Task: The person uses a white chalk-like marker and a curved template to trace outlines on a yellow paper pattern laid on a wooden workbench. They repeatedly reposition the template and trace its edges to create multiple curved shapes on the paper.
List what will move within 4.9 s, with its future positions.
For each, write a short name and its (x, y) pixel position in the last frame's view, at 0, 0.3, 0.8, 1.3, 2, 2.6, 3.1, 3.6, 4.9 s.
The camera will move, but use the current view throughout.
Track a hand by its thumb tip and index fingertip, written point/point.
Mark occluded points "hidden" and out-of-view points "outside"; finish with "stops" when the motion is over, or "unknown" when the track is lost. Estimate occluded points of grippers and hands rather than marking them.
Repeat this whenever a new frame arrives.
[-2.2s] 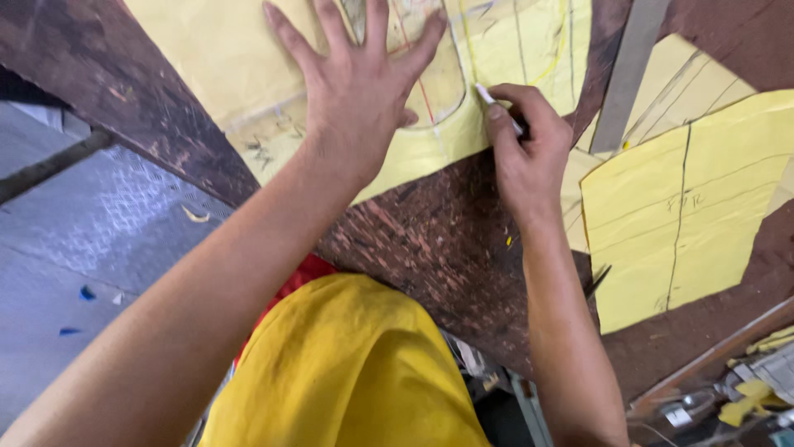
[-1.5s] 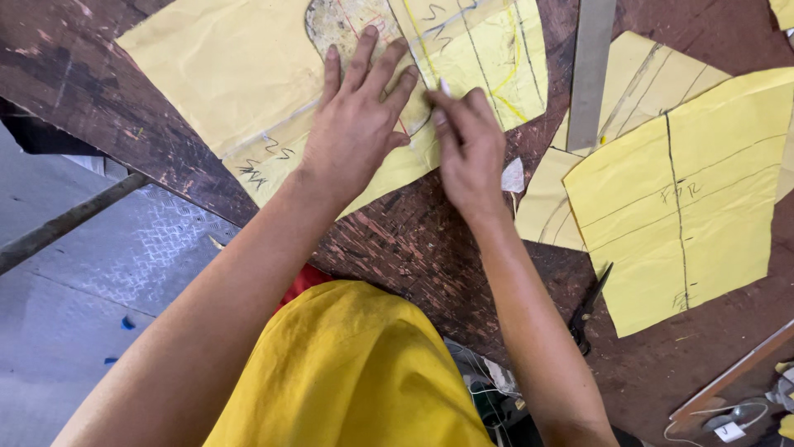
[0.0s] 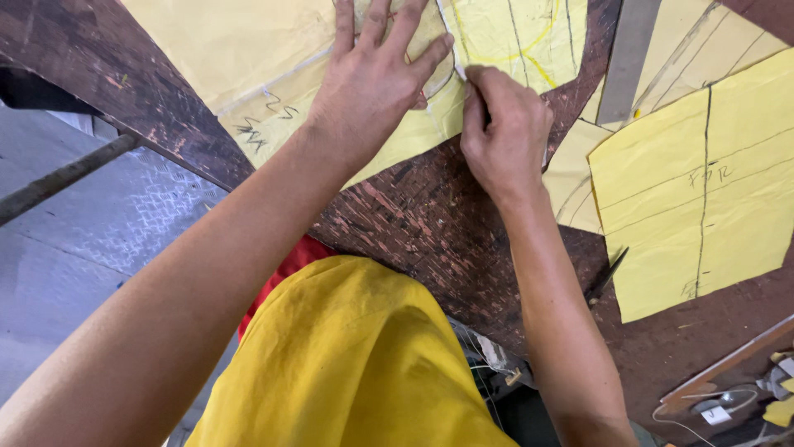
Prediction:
white chalk marker: (466, 77) (459, 93) (470, 89) (459, 87) (454, 115) (428, 125) (425, 135) (417, 141) (390, 147)
rounded oblong template with red lines: (403, 37) (403, 37) (403, 37) (383, 17) (390, 39) (391, 46) stops
left hand: (418, 99)/(443, 35) (418, 102)/(443, 37) (411, 103)/(448, 36) (391, 86)/(437, 79) (388, 103)/(464, 76) (388, 102)/(462, 75) (391, 107)/(463, 80) (389, 109)/(459, 85) (349, 79)/(401, 108)
right hand: (473, 82)/(466, 78) (465, 102)/(464, 95) (434, 102)/(454, 75) (423, 106)/(441, 80) (453, 113)/(460, 103) (431, 132)/(438, 117) (426, 136)/(429, 125) (418, 144)/(422, 128) (396, 141)/(400, 135)

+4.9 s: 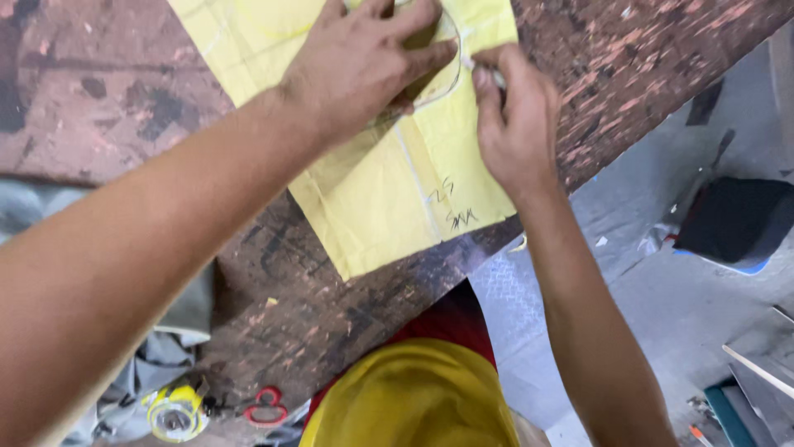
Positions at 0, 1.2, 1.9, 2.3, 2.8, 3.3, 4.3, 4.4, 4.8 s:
white chalk marker: (488, 72) (498, 33) (516, 40) (506, 14) outside outside outside outside outside
rounded oblong template with red lines: (395, 65) (391, 60) (394, 59) (380, 51) (390, 49) stops
left hand: (410, 102)/(452, 44) (426, 86)/(446, 22) (458, 92)/(431, 25) (465, 59)/(399, 5) (474, 51)/outside (479, 53)/(396, 7) (464, 57)/(371, 10) (452, 53)/(355, 16) (466, 44)/(362, 12)
right hand: (482, 62)/(476, 55) (468, 77)/(474, 25) (483, 93)/(480, 42) (499, 81)/(480, 31) outside outside outside outside outside

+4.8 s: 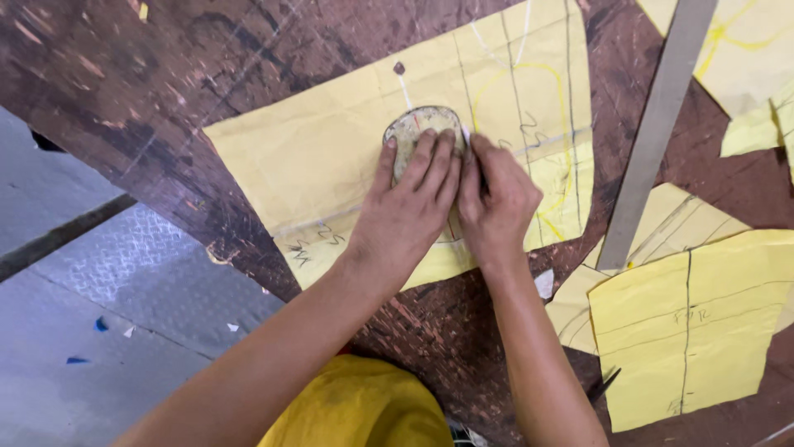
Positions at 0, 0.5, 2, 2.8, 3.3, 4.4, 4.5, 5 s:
white chalk marker: (470, 143) (461, 111) (429, 103) (452, 102) (437, 96) (498, 86) (498, 102) (478, 160)
left hand: (427, 213)/(456, 142) (418, 217)/(449, 148) (434, 207)/(449, 155) (434, 205)/(441, 158) (432, 207)/(446, 155) (435, 202)/(454, 146) (442, 191)/(457, 135) (420, 172)/(440, 122)
right hand: (473, 147)/(474, 131) (469, 117)/(466, 102) (438, 98)/(434, 89) (453, 93)/(451, 88) (440, 95)/(438, 86) (505, 102)/(494, 83) (500, 134)/(478, 112) (444, 193)/(465, 155)

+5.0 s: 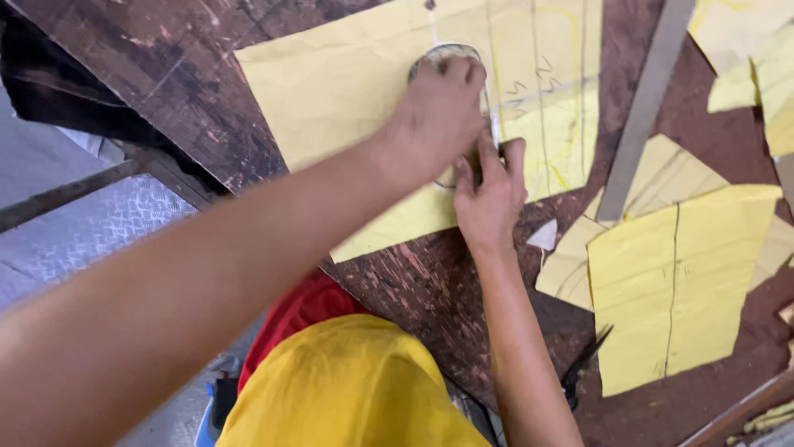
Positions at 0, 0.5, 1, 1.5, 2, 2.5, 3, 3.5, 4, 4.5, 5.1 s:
white chalk marker: (496, 130) (475, 133) (446, 154) (442, 152) (347, 60) (357, 44) (352, 55) (352, 69) (345, 93) (360, 108) (349, 88)
left hand: (441, 143)/(460, 98) (418, 69)/(437, 80) (406, 113)/(408, 120) (378, 72)/(362, 134) (360, 57)/(366, 121) (357, 50)/(360, 124) (367, 70)/(369, 126) (397, 123)/(396, 109) (396, 98)/(399, 100) (372, 81)/(383, 96) (381, 117)/(403, 95)
right hand: (463, 163)/(485, 126) (437, 157)/(465, 118) (419, 158)/(438, 140) (405, 157)/(428, 142) (343, 58)/(357, 63) (349, 43)/(371, 48) (346, 51)/(367, 53) (344, 68)/(364, 70) (349, 90)/(360, 92) (362, 104)/(371, 109) (350, 80)/(367, 89)

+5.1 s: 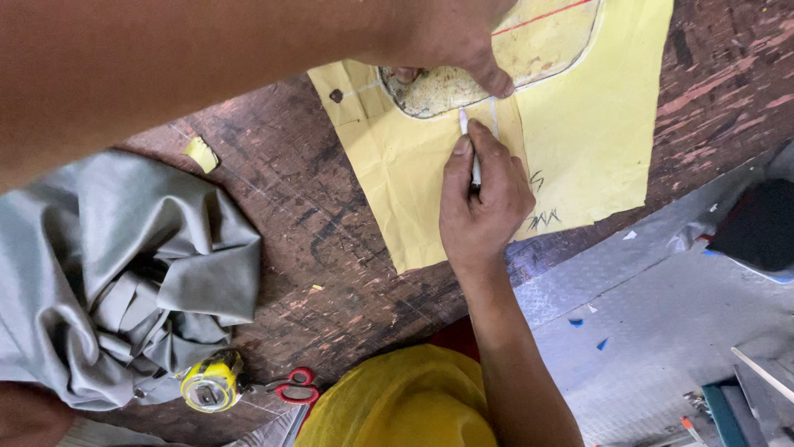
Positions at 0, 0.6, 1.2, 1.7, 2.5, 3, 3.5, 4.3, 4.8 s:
white chalk marker: (470, 147) (441, 152) (462, 150) (542, 157) (594, 46) outside outside hidden hidden
rounded oblong template with red lines: (490, 37) (490, 37) (490, 37) (490, 37) (490, 37) (490, 37) (490, 37) outside outside
left hand: (506, 98)/(484, 43) (504, 97)/(480, 40) (503, 100)/(465, 50) (506, 96)/(472, 29) (465, 142)/(517, 99) (563, 145)/(571, 76) (553, 136)/(560, 70) outside/(508, 71) outside
right hand: (463, 145)/(472, 123) (437, 148)/(443, 128) (454, 151)/(460, 132) (549, 152)/(550, 130) (544, 101)/(565, 37) (625, 63)/outside outside outside (121, 165)/(65, 118)

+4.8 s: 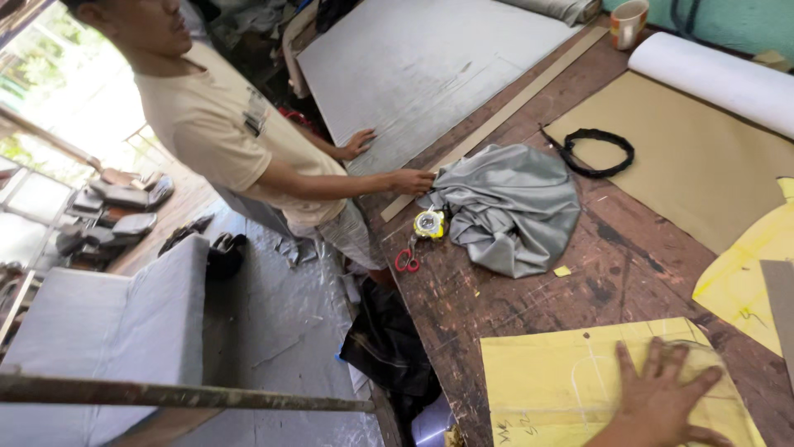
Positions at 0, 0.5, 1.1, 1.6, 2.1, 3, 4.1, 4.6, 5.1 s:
white chalk marker: hidden (676, 433) (588, 353) (588, 365) (618, 364) (594, 362) (593, 357) (613, 348) (579, 342)
rounded oblong template with red lines: (689, 391) (626, 304) stops
small white triangular template: hidden (634, 421) (556, 346) (556, 331) (558, 335) (557, 339) (557, 333) stops
left hand: (719, 442)/(711, 367) (533, 341)/(523, 312) (553, 385)/(560, 366) (553, 373)/(558, 352) (556, 376)/(560, 356) (550, 377)/(562, 358) (558, 382)/(565, 358) stops
right hand: (649, 176)/(669, 166) (652, 434)/(655, 425) (571, 368)/(576, 358) (570, 375)/(573, 359) (593, 371)/(595, 357) (579, 375)/(578, 360) (581, 375)/(577, 356) (609, 353)/(614, 338) (582, 345)/(579, 338)

